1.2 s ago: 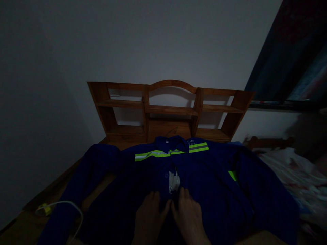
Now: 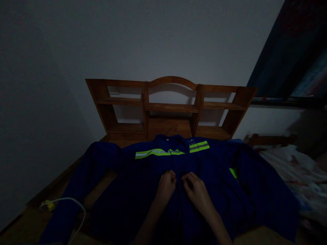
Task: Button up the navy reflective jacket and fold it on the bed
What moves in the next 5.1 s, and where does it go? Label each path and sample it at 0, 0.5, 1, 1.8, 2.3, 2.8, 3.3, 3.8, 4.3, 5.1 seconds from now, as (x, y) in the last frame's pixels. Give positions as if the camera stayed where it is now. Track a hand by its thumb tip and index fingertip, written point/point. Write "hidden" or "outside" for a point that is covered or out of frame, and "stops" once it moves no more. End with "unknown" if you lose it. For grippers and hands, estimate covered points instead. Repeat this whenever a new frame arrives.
left hand: (173, 179)/(176, 179) (178, 172)/(179, 174) (176, 174)/(178, 174) (177, 176)/(178, 174) (177, 177)/(179, 175) (180, 173)/(179, 175) (179, 175)/(179, 175) (179, 172)/(178, 171) (180, 174)/(177, 171) (180, 176)/(177, 172)
right hand: (187, 181)/(182, 180) (190, 176)/(186, 170) (184, 175)/(182, 172) (183, 175)/(182, 176) (183, 175)/(183, 176) (182, 175)/(182, 176) (183, 174)/(182, 175) (184, 173)/(183, 173) (184, 173)/(182, 170) (185, 173)/(183, 177)

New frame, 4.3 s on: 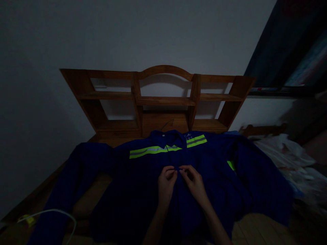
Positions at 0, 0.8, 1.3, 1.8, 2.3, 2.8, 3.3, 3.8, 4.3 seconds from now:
navy reflective jacket: (177, 184) (177, 185) (178, 186) (178, 187) (177, 186) (174, 182) (171, 167) (171, 170) (176, 174)
left hand: (178, 172)/(174, 169) (178, 174)/(175, 170) (178, 174)/(175, 170) (178, 173)/(177, 171) (124, 161)/(115, 156) (123, 149)/(120, 148) (132, 134)/(126, 126) (164, 176)/(168, 174) (173, 181)/(177, 170)
right hand: (183, 171)/(181, 168) (183, 170)/(181, 174) (183, 170)/(182, 173) (181, 171)/(180, 172) (220, 148)/(226, 139) (217, 136)/(216, 134) (208, 127)/(207, 121) (181, 175)/(175, 173) (183, 177)/(177, 175)

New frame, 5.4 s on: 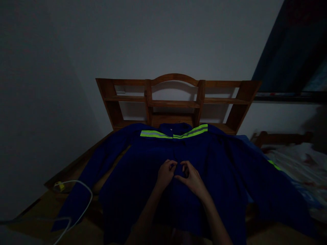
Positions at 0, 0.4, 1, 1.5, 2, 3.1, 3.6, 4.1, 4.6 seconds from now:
left hand: (175, 167)/(178, 165) (174, 170)/(178, 165) (174, 169)/(175, 159) (172, 165)/(172, 159) (176, 169)/(176, 161) (172, 163)/(174, 159) (175, 168)/(178, 167) (175, 165)/(175, 167) (177, 166)/(178, 166)
right hand: (177, 177)/(181, 166) (180, 175)/(181, 166) (180, 175)/(180, 161) (183, 174)/(181, 166) (183, 175)/(179, 166) (182, 171)/(179, 164) (183, 170)/(180, 164) (182, 170)/(180, 164) (184, 168)/(180, 164)

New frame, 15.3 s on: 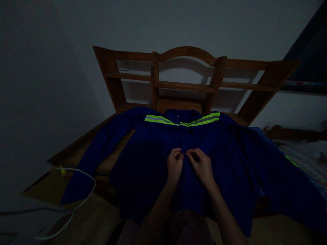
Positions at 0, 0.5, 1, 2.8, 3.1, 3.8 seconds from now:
navy reflective jacket: (184, 157) (184, 157) (184, 157) (184, 165) (184, 165) (187, 161)
left hand: (183, 153)/(183, 150) (183, 153)/(183, 153) (184, 152)/(180, 149) (152, 151)/(141, 143) (134, 153)/(132, 153) (130, 135)/(127, 130)
right hand: (189, 154)/(187, 153) (188, 155)/(186, 152) (189, 153)/(188, 153) (245, 153)/(251, 152) (241, 163)/(248, 167) (247, 143)/(249, 143)

